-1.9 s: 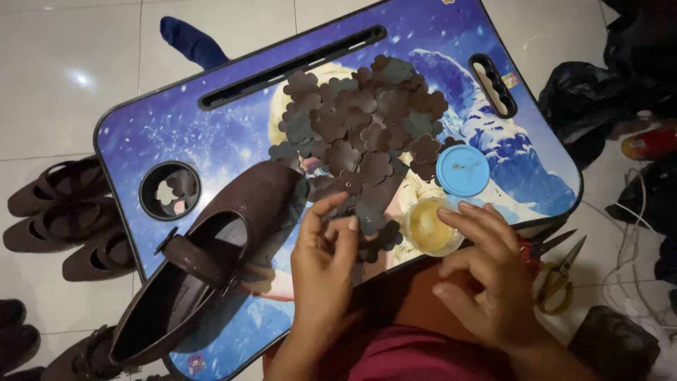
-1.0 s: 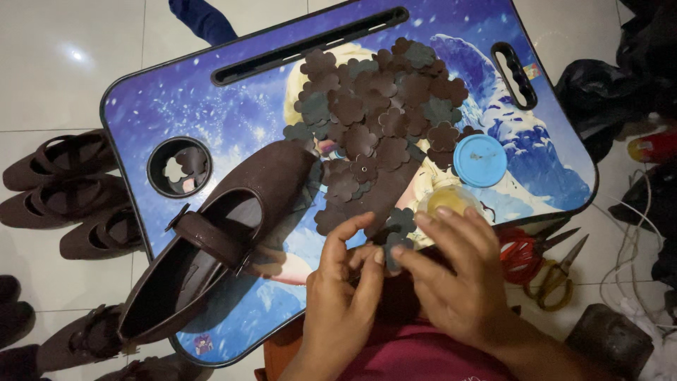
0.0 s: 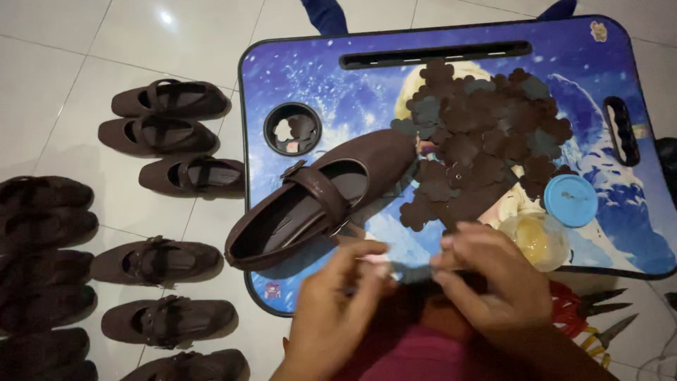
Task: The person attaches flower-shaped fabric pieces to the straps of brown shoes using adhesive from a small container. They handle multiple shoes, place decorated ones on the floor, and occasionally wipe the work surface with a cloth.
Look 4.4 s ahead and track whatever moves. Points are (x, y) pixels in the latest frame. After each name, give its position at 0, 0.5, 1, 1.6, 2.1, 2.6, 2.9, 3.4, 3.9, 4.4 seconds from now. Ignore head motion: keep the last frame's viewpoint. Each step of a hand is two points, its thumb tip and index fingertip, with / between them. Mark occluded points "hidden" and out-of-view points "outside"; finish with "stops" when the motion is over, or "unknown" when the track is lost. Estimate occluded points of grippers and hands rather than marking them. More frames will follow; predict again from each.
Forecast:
brown fabric flower with stud: (410, 273) (346, 210) (326, 195) (329, 199) (336, 209) (334, 210) stops
left hand: (381, 266)/(379, 244) (313, 199)/(293, 170) (299, 184)/(293, 152) (302, 183)/(296, 151) (322, 196)/(286, 149) (333, 200)/(299, 159) (345, 201)/(303, 160) (484, 183)/(490, 157) (511, 183)/(506, 165) (510, 183)/(505, 175)
right hand: (439, 278)/(444, 248) (355, 205)/(348, 153) (332, 189)/(323, 141) (335, 190)/(329, 145) (339, 195)/(332, 147) (468, 154)/(485, 92) (549, 213)/(571, 167) (543, 257)/(568, 226) (569, 260)/(599, 253) (565, 268)/(599, 258)

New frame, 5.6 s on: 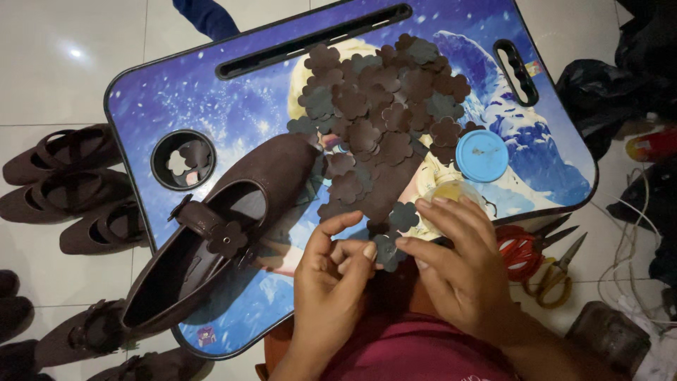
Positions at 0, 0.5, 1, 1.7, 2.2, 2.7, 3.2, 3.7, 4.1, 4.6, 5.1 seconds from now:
brown strap shoe: (219, 230) (219, 230) (219, 230) (231, 223) (259, 238) (257, 241) (259, 241) (258, 239) (255, 237) (236, 217) (231, 217)
brown fabric flower with stud: (226, 239) (226, 239) (226, 239) (253, 243) (249, 251) (247, 254) (251, 252) (250, 251) (245, 249) (256, 246) (241, 245)
brown fabric flower with stud: (387, 252) (372, 249) (348, 283) (320, 302) (238, 305) (233, 302) (238, 295) (238, 293) (229, 291) (192, 239) (179, 231)
left hand: (370, 252)/(358, 219) (357, 252)/(343, 219) (329, 277)/(323, 237) (157, 245)/(110, 228) (218, 310)/(180, 275) (205, 314)/(164, 278) (248, 305)/(174, 272) (249, 302)/(171, 267) (238, 295)/(168, 263) (171, 241)/(137, 216) (159, 225)/(135, 197)
right hand: (421, 260)/(402, 241) (401, 277)/(376, 254) (374, 278)/(361, 263) (346, 298)/(342, 226) (257, 292)/(233, 208) (248, 291)/(219, 211) (247, 287)/(220, 213) (252, 286)/(221, 213) (241, 284)/(217, 212) (236, 276)/(209, 202) (185, 261)/(159, 182)

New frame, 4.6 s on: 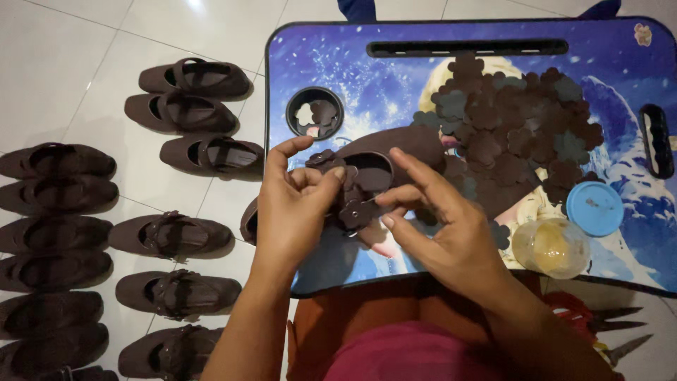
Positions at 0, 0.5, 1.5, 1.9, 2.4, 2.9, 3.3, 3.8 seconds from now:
brown strap shoe: (344, 182) (337, 178) (370, 214) (364, 213) (352, 214) (363, 211) stops
brown fabric flower with stud: (355, 213) (343, 206) (399, 204) (393, 208) (395, 202) stops
brown fabric flower with stud: (347, 179) (337, 168) (354, 214) (354, 212) (354, 209) (354, 207) (357, 211) (347, 208)
left hand: (337, 173)/(309, 144) (331, 156)/(310, 128) (352, 262)/(305, 194) (353, 234)/(347, 201) (342, 205)/(338, 186) (329, 213)/(310, 170) (334, 217)/(305, 169) (353, 254)/(286, 205)
right hand: (391, 221)/(399, 149) (345, 193)/(356, 120) (423, 184)/(442, 116) (390, 219)/(405, 170) (373, 200)/(356, 174) (391, 205)/(420, 151) (391, 213)/(429, 151) (384, 232)/(454, 162)

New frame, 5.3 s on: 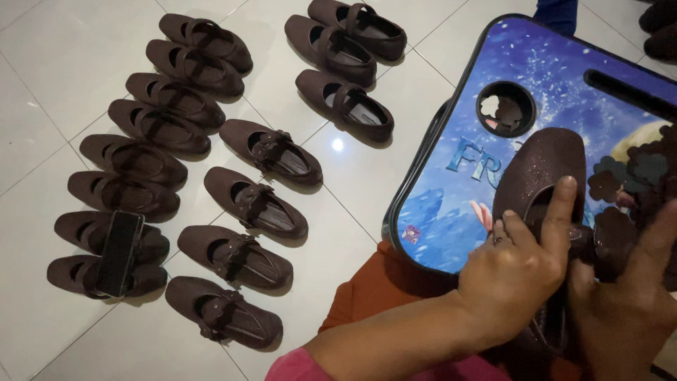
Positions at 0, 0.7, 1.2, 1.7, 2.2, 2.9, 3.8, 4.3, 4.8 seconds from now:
brown strap shoe: (542, 235) (541, 236) (544, 241) (529, 251) (558, 242) (328, 111) (306, 119) stops
brown strap shoe: (271, 153) (271, 153) (271, 153) (271, 153) (271, 153) (271, 153) (271, 153) (260, 131) (270, 118)
brown fabric flower with stud: (575, 235) (561, 229) (556, 232) (540, 240) (584, 228) hidden (302, 116) stops
left hand: (532, 225)/(563, 184) (536, 266)/(530, 191) (326, 178)/(305, 158) (329, 169)/(297, 132) (339, 172)/(322, 140) (308, 196)/(301, 169) (298, 175)/(292, 152) (285, 175)/(280, 158) (297, 198)/(290, 174)
right hand: (580, 243)/outside (570, 264)/(645, 242) (520, 326)/(561, 282) (474, 316)/(597, 318) (518, 307)/(575, 285) (267, 106)/outside (287, 72)/(263, 22) (221, 108)/(169, 94) (227, 92)/(192, 66)

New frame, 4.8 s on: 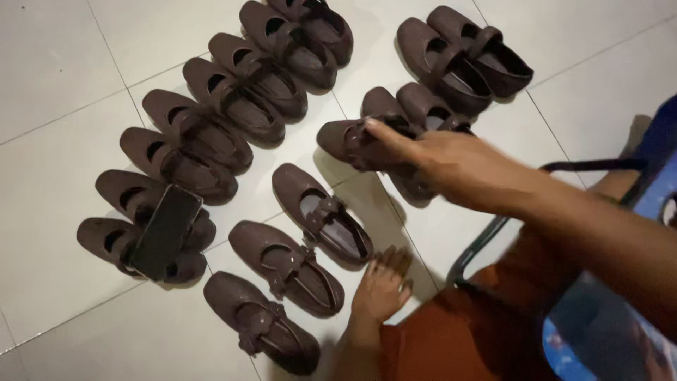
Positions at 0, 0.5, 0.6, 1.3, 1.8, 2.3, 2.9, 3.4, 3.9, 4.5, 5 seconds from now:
brown strap shoe: (365, 146) (618, 246) (643, 292) (634, 339) (578, 333) (565, 327) (576, 375) outside outside outside outside
left hand: (416, 278)/(412, 245) (431, 333)/(429, 298) (440, 337)/(438, 303) (486, 360)/(485, 326) (507, 359)/(504, 323) (560, 374)/(564, 359) outside outside outside outside outside
right hand: (420, 171)/(383, 125) outside outside outside outside outside outside outside outside outside outside

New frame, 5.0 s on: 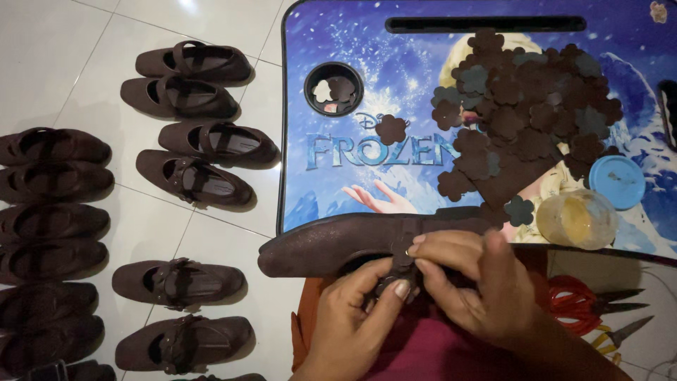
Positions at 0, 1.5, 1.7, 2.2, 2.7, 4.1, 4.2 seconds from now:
brown strap shoe: (381, 249) (367, 213) stops
brown fabric flower with stud: (407, 254) (491, 253) (508, 298) (499, 292) (503, 283) (506, 283) (517, 292)
left hand: (401, 288)/(406, 267) (409, 238)/(361, 207) (491, 289)/(492, 277) (479, 284)/(480, 277) (490, 276)/(484, 257) (487, 274)/(480, 242) (495, 283)/(493, 254)
right hand: (420, 268)/(453, 222) (516, 248)/(568, 181) (518, 295)/(569, 223) (568, 245)/(608, 218) (590, 251)/(629, 246) (566, 291)/(580, 254) (539, 296)/(540, 245)

